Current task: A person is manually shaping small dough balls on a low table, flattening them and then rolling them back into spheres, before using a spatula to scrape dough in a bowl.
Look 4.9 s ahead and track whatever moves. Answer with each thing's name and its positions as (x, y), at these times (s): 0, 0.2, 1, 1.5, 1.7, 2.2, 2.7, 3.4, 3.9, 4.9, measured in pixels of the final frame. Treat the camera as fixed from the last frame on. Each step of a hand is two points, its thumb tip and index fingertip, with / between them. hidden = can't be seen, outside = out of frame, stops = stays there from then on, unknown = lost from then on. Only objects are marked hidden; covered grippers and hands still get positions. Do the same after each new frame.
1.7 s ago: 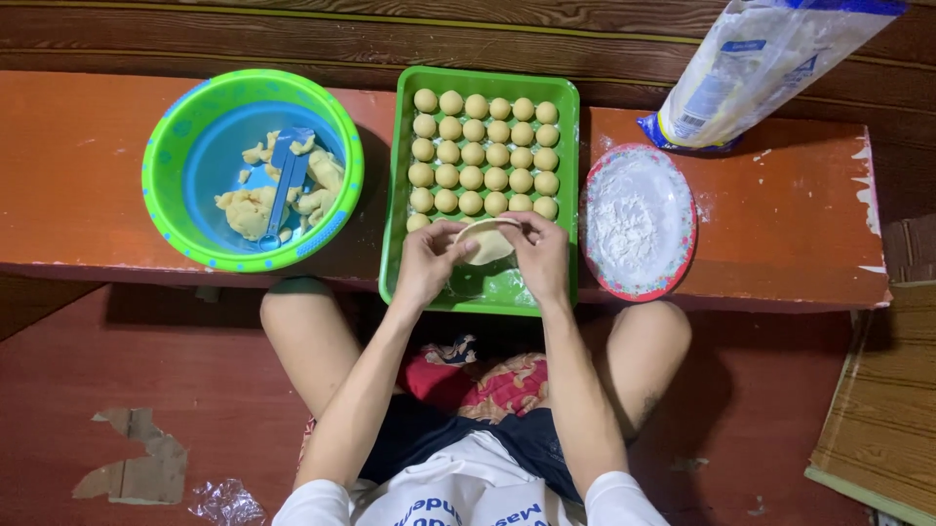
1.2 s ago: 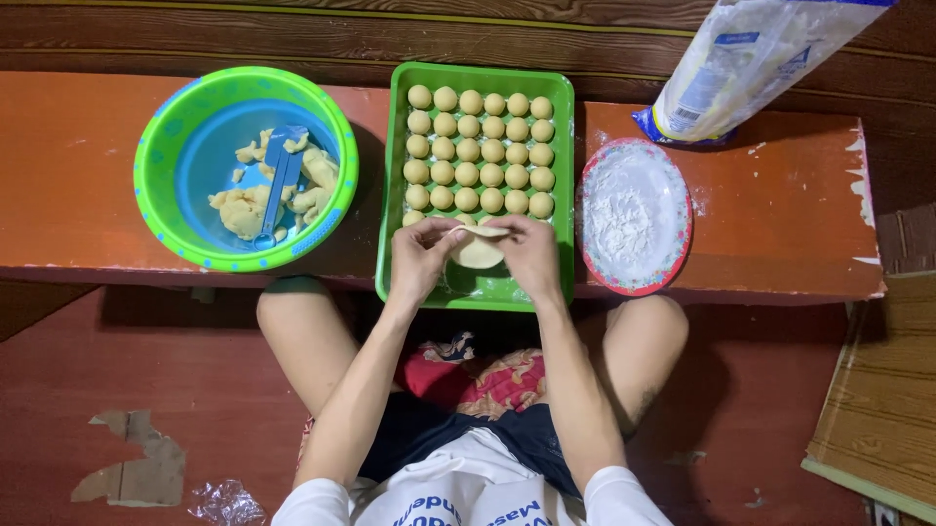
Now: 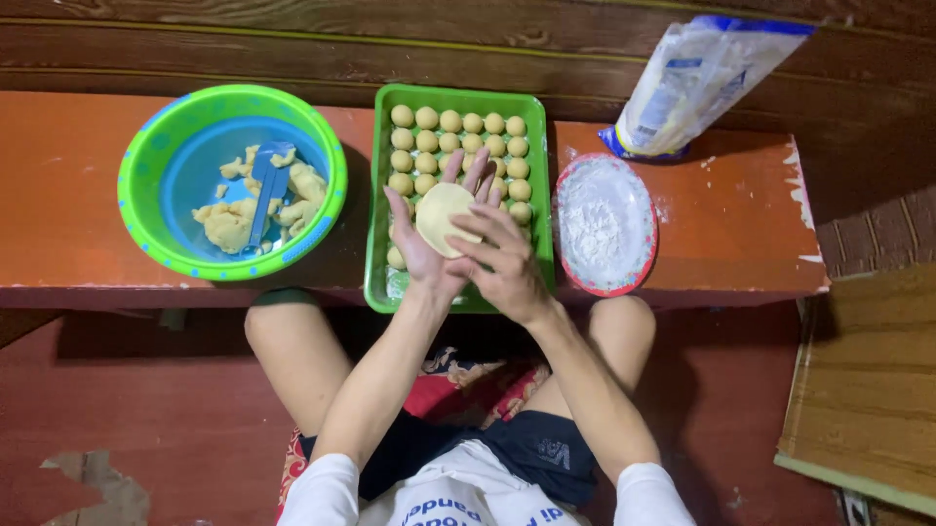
pale yellow dough piece: (446, 218) (457, 214) (460, 237) (451, 233) (440, 239) (454, 242) (454, 245) (477, 261) (476, 264) (474, 281)
left hand: (377, 178)/(458, 148) (400, 173)/(472, 152) (408, 193)/(484, 173) (396, 196)/(457, 167) (371, 202)/(439, 165) (398, 207)/(455, 174) (408, 208)/(475, 179) (442, 207)/(521, 210) (446, 221)/(519, 233) (436, 223)/(522, 245)
right hand: (444, 264)/(446, 240) (452, 257)/(452, 241) (460, 252)/(468, 246) (438, 304)/(437, 256) (469, 270)/(493, 228) (481, 266)/(494, 229) (466, 274)/(473, 230) (493, 248)/(483, 218) (495, 264)/(478, 234) (480, 288)/(452, 255)

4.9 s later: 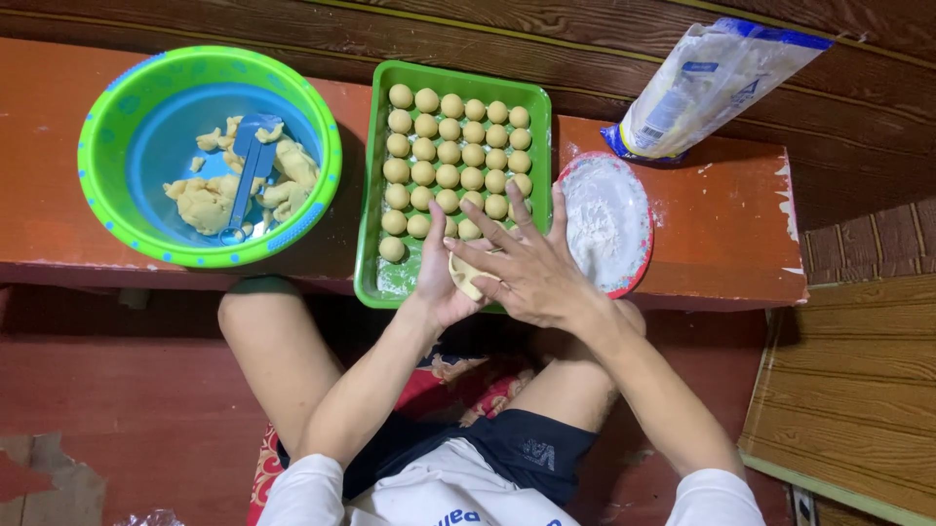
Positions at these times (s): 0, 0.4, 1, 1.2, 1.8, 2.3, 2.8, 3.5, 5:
pale yellow dough piece: (467, 273) (444, 243) (443, 236) (442, 232) (446, 243) stops
left hand: (427, 208)/(515, 237) (370, 212)/(469, 169) (359, 220)/(452, 164) (362, 217)/(449, 165) (371, 187)/(459, 163) (381, 191)/(477, 170) (388, 197)/(458, 163) (409, 195)/(469, 170) (366, 217)/(470, 168)
right hand: (475, 283)/(445, 246) (418, 270)/(463, 265) (435, 241)/(455, 257) (425, 245)/(454, 263) (445, 273)/(460, 238) (457, 278)/(468, 263) (453, 247)/(492, 203) (464, 271)/(458, 239) (420, 248)/(462, 260)

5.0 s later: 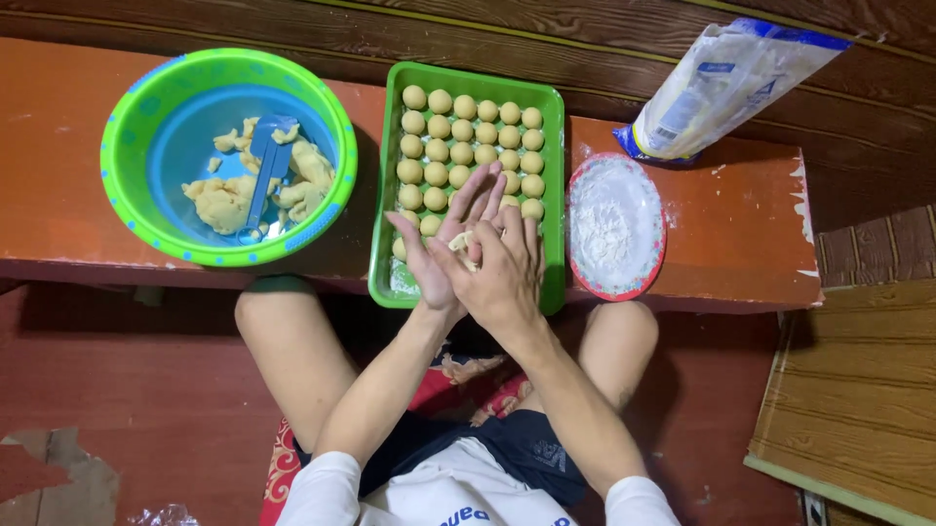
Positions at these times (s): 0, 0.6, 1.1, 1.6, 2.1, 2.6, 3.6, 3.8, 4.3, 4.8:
pale yellow dough piece: (464, 247) (464, 247) (461, 248) (474, 248) (462, 244) (457, 246) (461, 259) (460, 257) (468, 271) (466, 263)
left hand: (380, 216)/(484, 166) (375, 207)/(471, 162) (395, 192)/(480, 170) (440, 203)/(492, 183) (434, 192)/(473, 167) (421, 191)/(471, 169) (416, 191)/(492, 192) (411, 189)/(495, 188) (430, 190)/(518, 208) (407, 190)/(502, 191)
right hand: (433, 246)/(475, 259) (452, 236)/(484, 235) (450, 274)/(471, 258) (461, 255)/(501, 227) (482, 263)/(482, 222) (465, 274)/(458, 238) (457, 273)/(457, 242) (462, 280)/(454, 241) (472, 255)/(462, 237) (455, 292)/(454, 256)

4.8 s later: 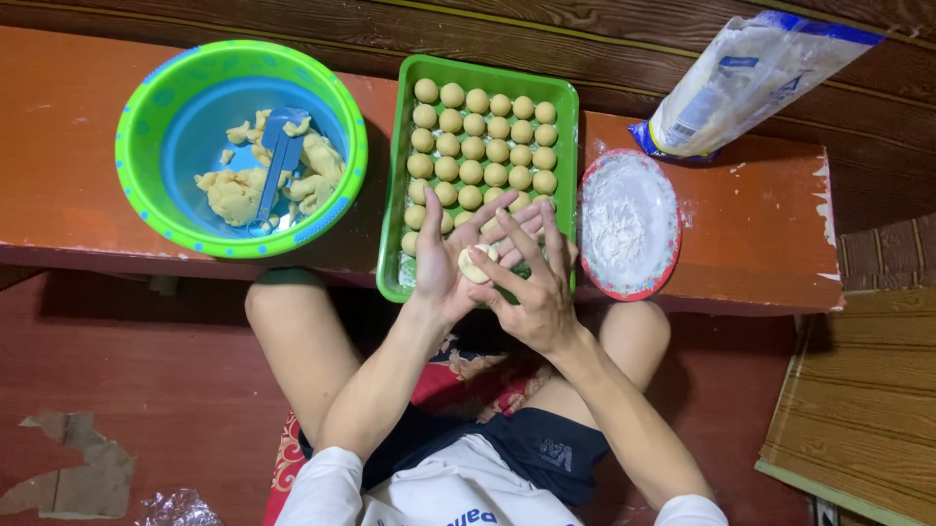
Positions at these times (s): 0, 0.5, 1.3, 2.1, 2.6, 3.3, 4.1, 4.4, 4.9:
pale yellow dough piece: (477, 262) (489, 260) (475, 244) (479, 241) (486, 249) (478, 257) (487, 263) (484, 265) (478, 264)
left hand: (420, 187)/(514, 190) (440, 200)/(536, 201) (391, 216)/(495, 177) (444, 199)/(490, 174) (461, 200)/(499, 187) (412, 209)/(501, 185) (431, 211)/(535, 208) (429, 206)/(511, 197) (442, 201)/(505, 205)
right hand: (465, 290)/(465, 254) (481, 256)/(508, 237) (458, 255)/(493, 266) (475, 250)/(481, 228) (482, 276)/(472, 244) (465, 279)/(473, 253) (476, 264)/(507, 243) (481, 263)/(488, 231) (474, 288)/(460, 259)

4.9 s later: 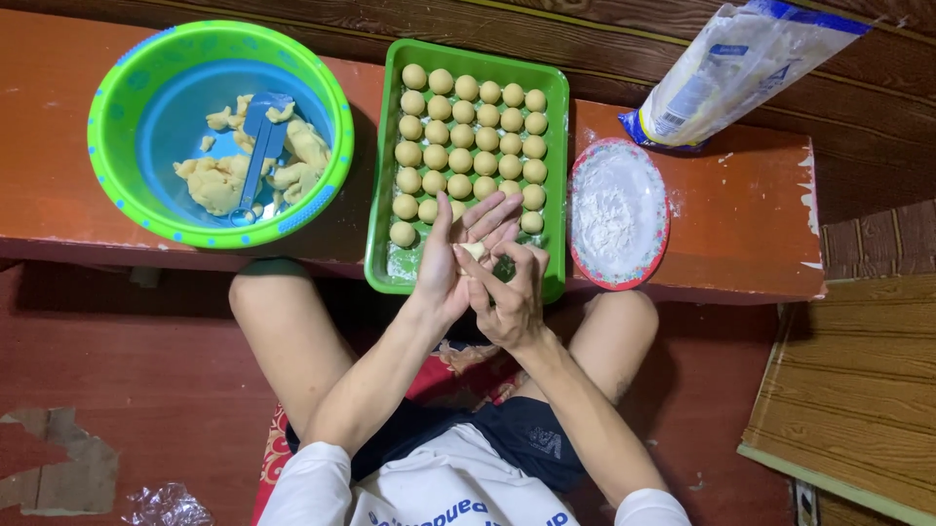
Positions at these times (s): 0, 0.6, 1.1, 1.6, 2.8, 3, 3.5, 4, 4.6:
pale yellow dough piece: (471, 254) (468, 251) (468, 252) (506, 253) hidden hidden hidden (464, 268) hidden
left hand: (433, 190)/(498, 193) (430, 190)/(497, 189) (432, 187)/(497, 181) (474, 195)/(529, 177) (454, 221)/(498, 186) (445, 222)/(490, 185) (413, 218)/(474, 177) (392, 213)/(487, 170) (384, 204)/(471, 194)
right hand: (466, 279)/(452, 249) (472, 281)/(454, 246) (481, 288)/(466, 247) (537, 227)/(550, 162) (477, 262)/(484, 161) (486, 240)/(488, 134) (506, 224)/(507, 137) (479, 316)/(458, 189) (413, 309)/(402, 206)

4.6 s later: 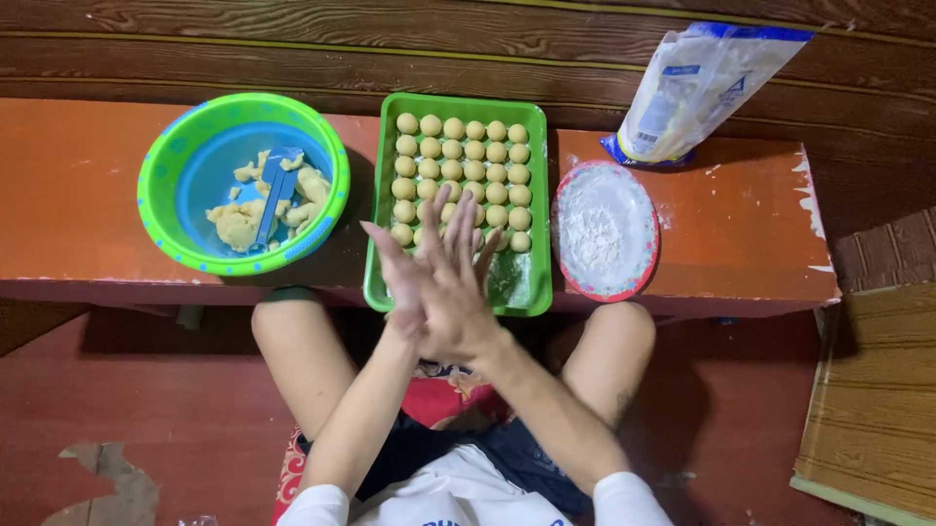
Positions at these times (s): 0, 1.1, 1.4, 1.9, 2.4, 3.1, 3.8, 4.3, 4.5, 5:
pale yellow dough piece: hidden (439, 296) (438, 294) hidden hidden hidden (434, 288) (422, 280) (425, 281) (418, 285)
left hand: (383, 243)/(462, 229) (358, 249)/(425, 200) (357, 242)/(437, 203) (378, 246)/(455, 216) (358, 239)/(429, 215) (373, 238)/(455, 210) (435, 250)/(428, 203) (378, 229)/(417, 197) (387, 232)/(424, 200) (387, 232)/(429, 205)
right hand: (390, 319)/(376, 233) (400, 308)/(406, 209) (398, 318)/(409, 213) (390, 265)/(396, 196) (367, 329)/(362, 227) (398, 287)/(406, 190) (452, 242)/(440, 203) (410, 304)/(424, 258) (413, 292)/(431, 269) (426, 294)/(421, 276)

